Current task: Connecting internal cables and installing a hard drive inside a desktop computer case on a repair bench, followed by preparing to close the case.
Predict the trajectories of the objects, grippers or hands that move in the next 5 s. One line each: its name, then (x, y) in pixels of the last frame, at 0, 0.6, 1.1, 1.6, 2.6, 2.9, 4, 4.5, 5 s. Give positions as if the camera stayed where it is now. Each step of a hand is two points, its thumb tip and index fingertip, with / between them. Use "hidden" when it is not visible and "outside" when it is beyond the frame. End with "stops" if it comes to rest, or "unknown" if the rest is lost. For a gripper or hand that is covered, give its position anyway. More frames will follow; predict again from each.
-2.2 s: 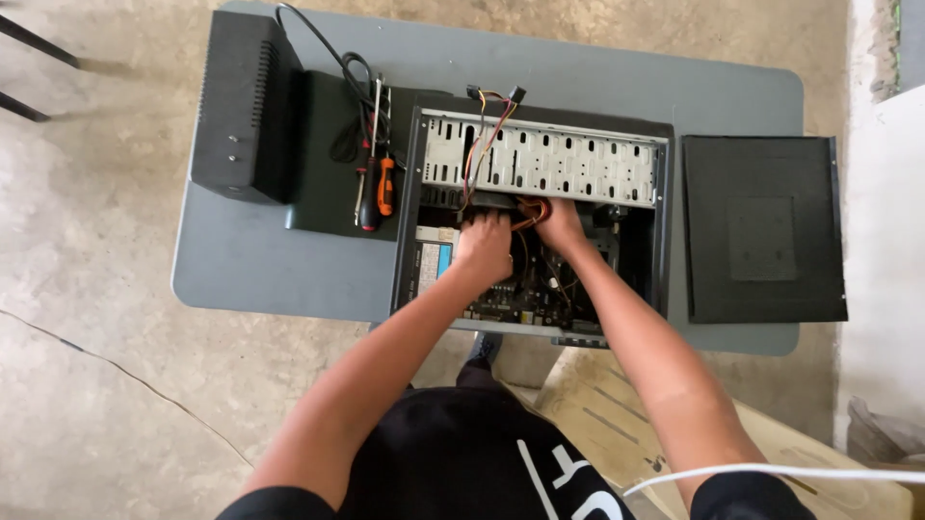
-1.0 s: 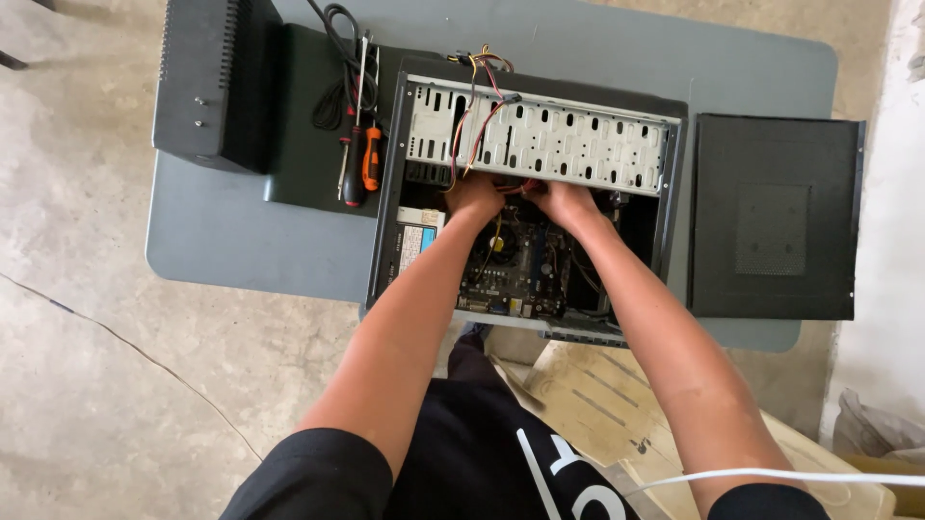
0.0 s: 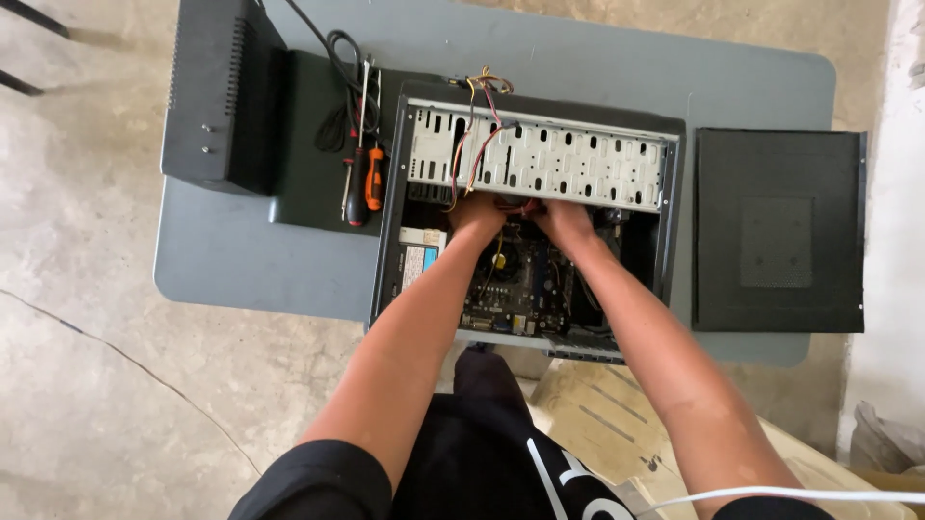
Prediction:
multicolored drive power cable with black connectors: (477, 147) (482, 127) (605, 247) (590, 283) (596, 307) (577, 271) stops
left hand: (503, 208)/(498, 205) (483, 145)/(462, 122) (539, 301)/(537, 292) (598, 243)/(597, 216) (582, 309)/(576, 294) (597, 248)/(596, 246) (648, 229)/(613, 224) (656, 234)/(607, 230) (657, 235)/(612, 228)
right hand: (526, 216)/(535, 207) (548, 240)/(557, 227) (657, 175)/(637, 169) (616, 229)/(616, 228) (638, 270)/(614, 265) (601, 246)/(583, 252) (607, 246)/(609, 239) stops

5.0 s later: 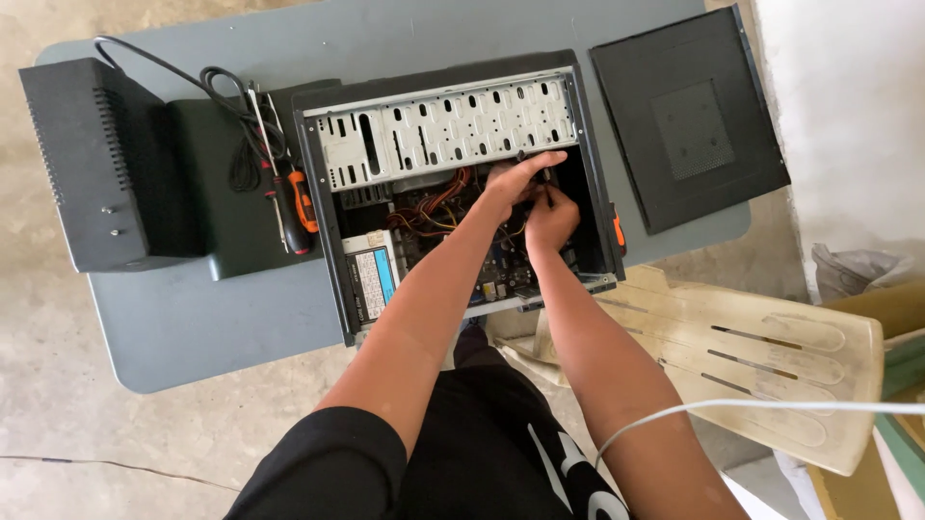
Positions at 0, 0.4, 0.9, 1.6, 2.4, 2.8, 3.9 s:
right hand: (542, 188)/(538, 184) (543, 190)/(535, 192) (541, 188)/(534, 184) (544, 184)/(538, 187) (543, 183)/(537, 185) (541, 183)/(535, 183) (520, 194)/(529, 188)

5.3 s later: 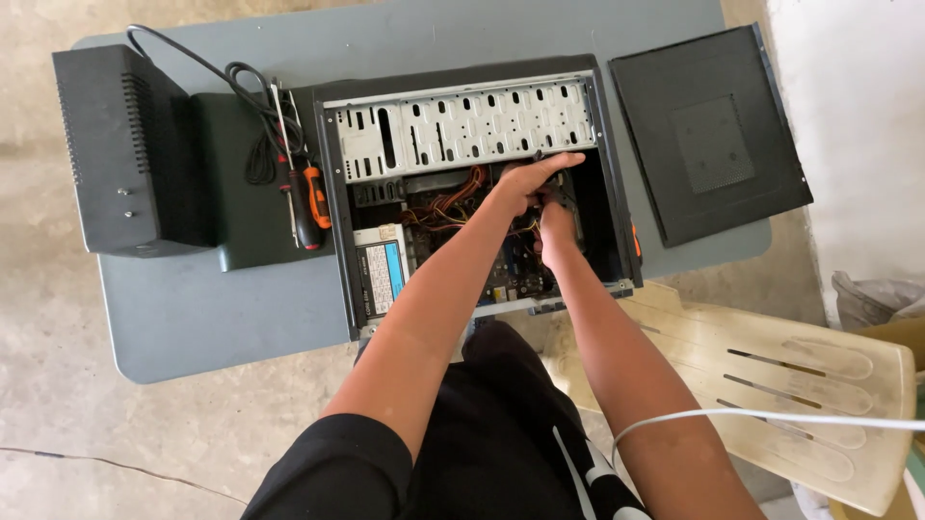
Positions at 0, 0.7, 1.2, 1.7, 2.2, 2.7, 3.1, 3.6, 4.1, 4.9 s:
multicolored drive power cable with black connectors: (530, 224) (538, 228) (543, 218) (544, 215) (542, 215) (542, 215) stops
right hand: (548, 202)/(539, 215) (542, 206)/(543, 215) (562, 184)/(555, 193) (556, 183)/(552, 191) (550, 182)/(546, 191) (553, 180)/(545, 189) (553, 187)/(550, 188) (559, 187)/(553, 187) stops

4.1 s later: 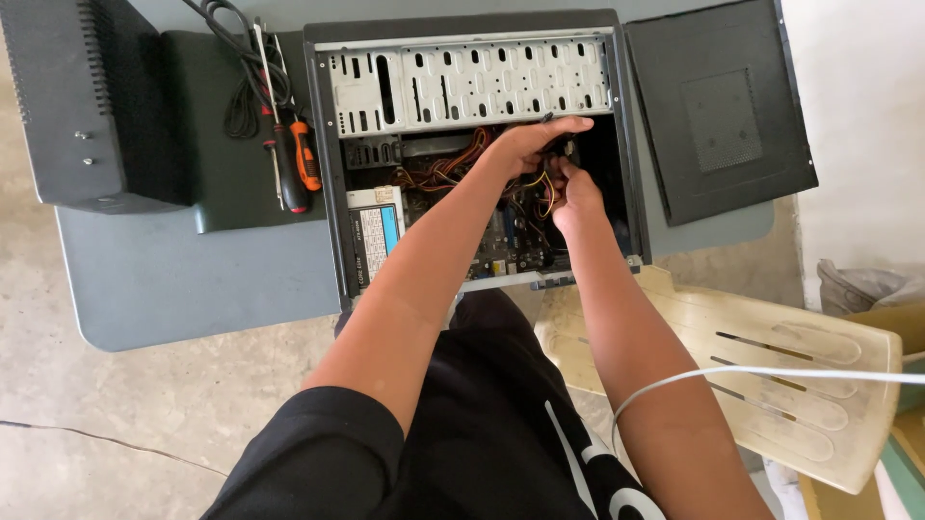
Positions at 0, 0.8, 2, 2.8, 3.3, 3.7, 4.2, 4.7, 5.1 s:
multicolored drive power cable with black connectors: (545, 186) (541, 184) (540, 202) (536, 187) (548, 193) (564, 200) (512, 235) stops
thick red-orange motherboard power cable bundle: (462, 156) (462, 156) (462, 156) (462, 156) (462, 156) (462, 156) (479, 144) (461, 155) (462, 156)
left hand: (601, 120)/(558, 132) (591, 123)/(553, 134) (556, 172)/(528, 180) (520, 247)/(490, 221) (493, 232)/(475, 238) (448, 174)/(439, 216) (470, 161)/(469, 152) (406, 151)/(399, 128) (407, 154)/(399, 130)
right hand: (564, 162)/(558, 159) (565, 162)/(559, 159) (547, 184)/(550, 198) (545, 155)/(529, 153) (565, 139)/(556, 120) (678, 84)/(688, 86) (476, 154)/(478, 159) (494, 147)/(497, 146) (491, 149)/(494, 148)

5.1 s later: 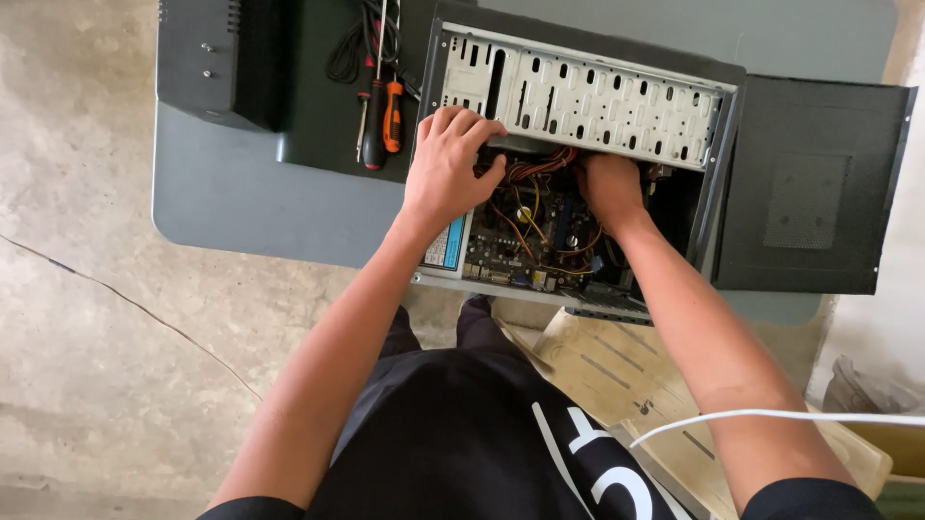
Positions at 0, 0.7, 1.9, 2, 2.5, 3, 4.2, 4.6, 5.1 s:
multicolored drive power cable with black connectors: (568, 260) (568, 260) (568, 260) (586, 223) (574, 197) (609, 208) stops
yellow and black CPU power cable: (535, 205) (535, 205) (535, 205) (535, 205) (535, 205) (537, 200) (502, 192) (520, 199) (522, 201)
left hand: (500, 160)/(502, 136) (497, 159)/(500, 135) (486, 180)/(503, 175) (497, 201)/(509, 206) (581, 259)/(565, 244) (470, 193)/(493, 182) (460, 187)/(448, 175) stops
right hand: (573, 168)/(575, 166) (571, 167)/(573, 163) (577, 211)/(575, 193) (532, 241)/(538, 225) (588, 196)/(578, 192) (529, 258)/(514, 260) (478, 240)/(480, 238) stops

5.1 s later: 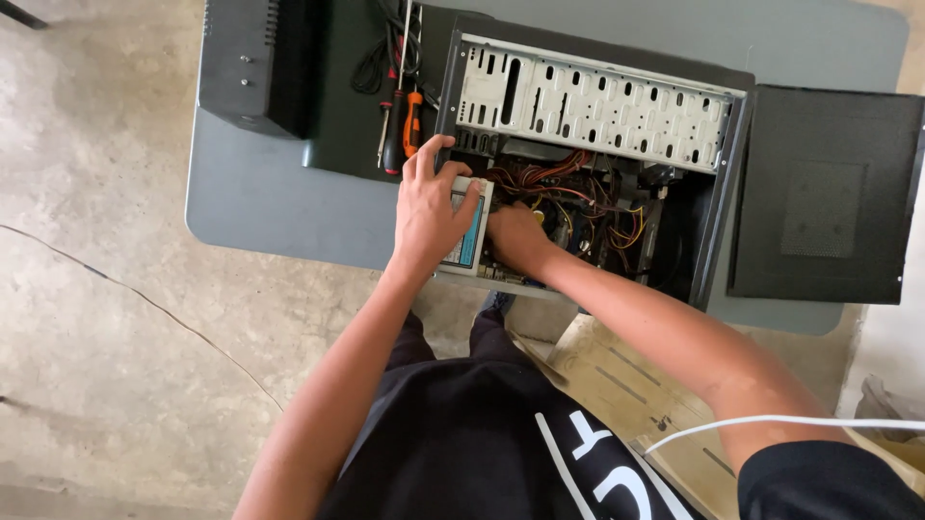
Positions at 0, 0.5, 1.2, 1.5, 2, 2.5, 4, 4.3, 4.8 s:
flat dark gray SATA data cable: hidden hidden (617, 264) (662, 207) (603, 189) (640, 221) (658, 237) (657, 223) (666, 223)
thin black cable with small header plug: hidden hidden hidden hidden (628, 256) (611, 261) (613, 247) (622, 240) (623, 239)
left hand: (474, 185)/(466, 177) (527, 217)/(540, 219) (546, 243)/(550, 234) (616, 243)/(604, 208) (597, 164)/(607, 186) (615, 261)/(600, 260) (621, 238)/(599, 246) (623, 233)/(611, 243) (618, 231)/(615, 236)
right hand: (495, 237)/(500, 241) (597, 273)/(591, 271) (617, 267)/(631, 282) (668, 232)/(659, 231) (634, 280)/(638, 291) (614, 260)/(610, 274) (613, 260)/(623, 237) (623, 250)/(622, 231) (634, 235)/(648, 210)

